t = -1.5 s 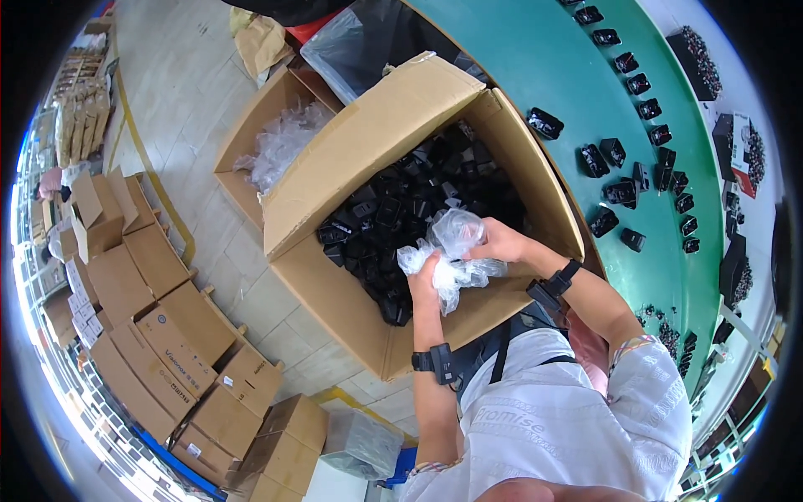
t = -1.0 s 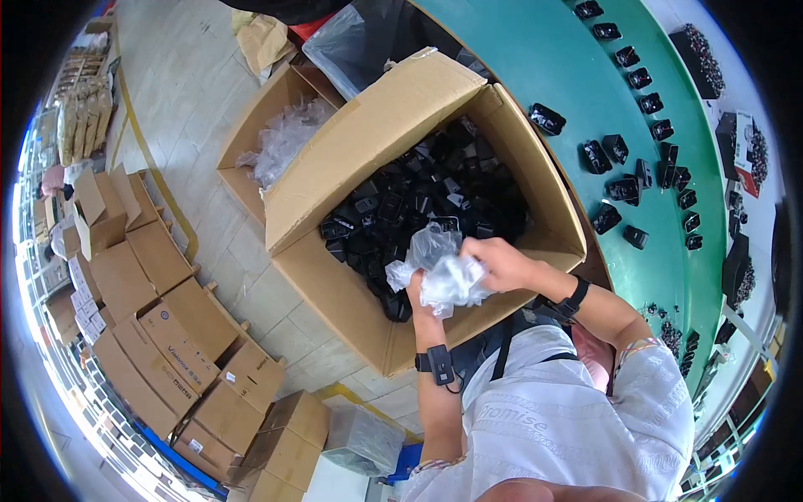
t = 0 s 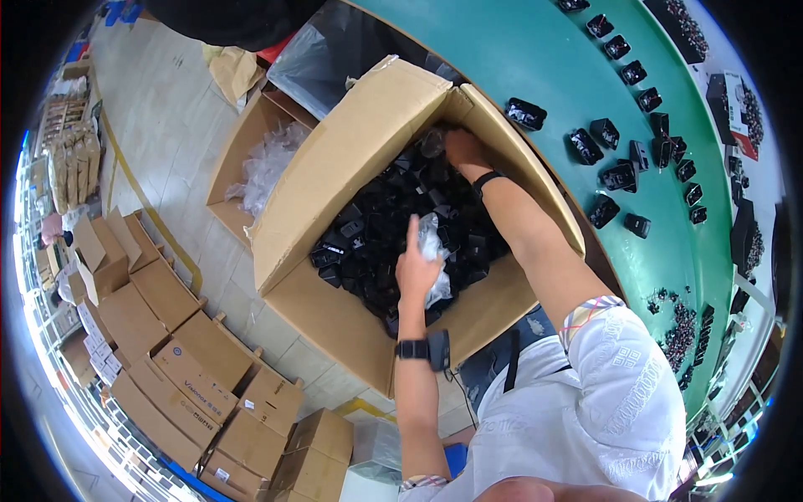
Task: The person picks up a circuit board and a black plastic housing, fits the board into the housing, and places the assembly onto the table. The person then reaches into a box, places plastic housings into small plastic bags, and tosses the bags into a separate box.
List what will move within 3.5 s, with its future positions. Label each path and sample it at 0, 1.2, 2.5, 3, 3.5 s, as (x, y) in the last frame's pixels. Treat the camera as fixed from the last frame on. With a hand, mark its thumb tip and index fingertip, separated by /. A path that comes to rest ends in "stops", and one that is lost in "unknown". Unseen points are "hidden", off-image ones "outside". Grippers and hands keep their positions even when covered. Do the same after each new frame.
bunch of crumpled clear plastic bags: (433, 257) (430, 302) (387, 320) (368, 335) (364, 314)
small clear plastic bag: (433, 143) (452, 249) hidden hidden hidden
left hand: (438, 257)/(417, 222) (412, 278)/(424, 273) (400, 316)/(392, 288) (371, 328)/(362, 304) (347, 310)/(353, 299)
right hand: (454, 144)/(451, 136) (463, 268)/(455, 272) (419, 303)/(417, 299) (375, 330)/(371, 322) (416, 313)/(416, 307)

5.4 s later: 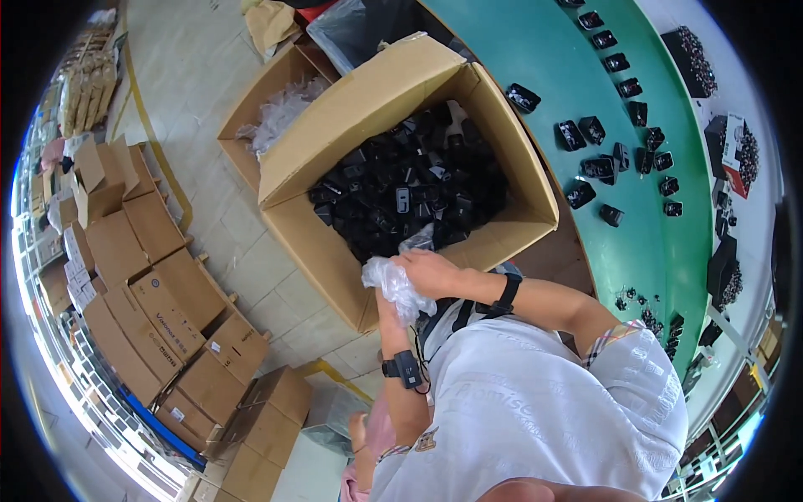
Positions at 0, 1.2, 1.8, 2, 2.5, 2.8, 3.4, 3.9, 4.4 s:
bunch of crumpled clear plastic bags: (398, 287) (410, 281) (393, 283) (373, 306) (380, 305) (380, 307) (386, 312) (383, 310) (377, 300)
small clear plastic bag: (418, 240) (415, 222) hidden hidden hidden hidden hidden hidden hidden
left hand: (394, 272)/(401, 265) (393, 264)/(401, 258) (389, 272)/(394, 263) (360, 291)/(360, 284) (370, 294)/(367, 284) (375, 298)/(372, 286) (383, 302)/(381, 289) (380, 300)/(379, 290) (364, 287)/(375, 274)
right hand: (408, 275)/(398, 264) (434, 231)/(428, 222) (416, 286)/(410, 282) (395, 239)/(377, 228) (424, 183)/(412, 173) (426, 217)/(418, 209) (469, 202)/(469, 195) (477, 228)/(467, 220) (417, 235)/(418, 204)

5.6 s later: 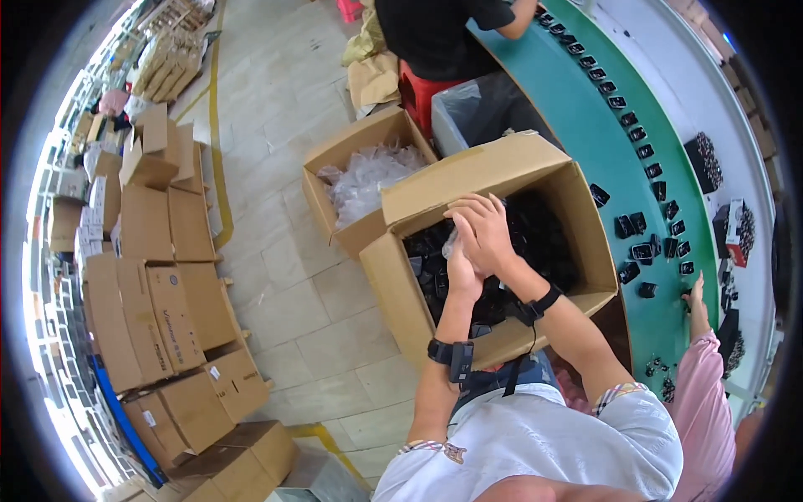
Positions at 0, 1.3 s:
bunch of crumpled clear plastic bags: (454, 245) (346, 178)
left hand: (461, 230)/(472, 214) (359, 187)/(336, 174)
right hand: (463, 221)/(457, 215) (537, 280)/(539, 269)

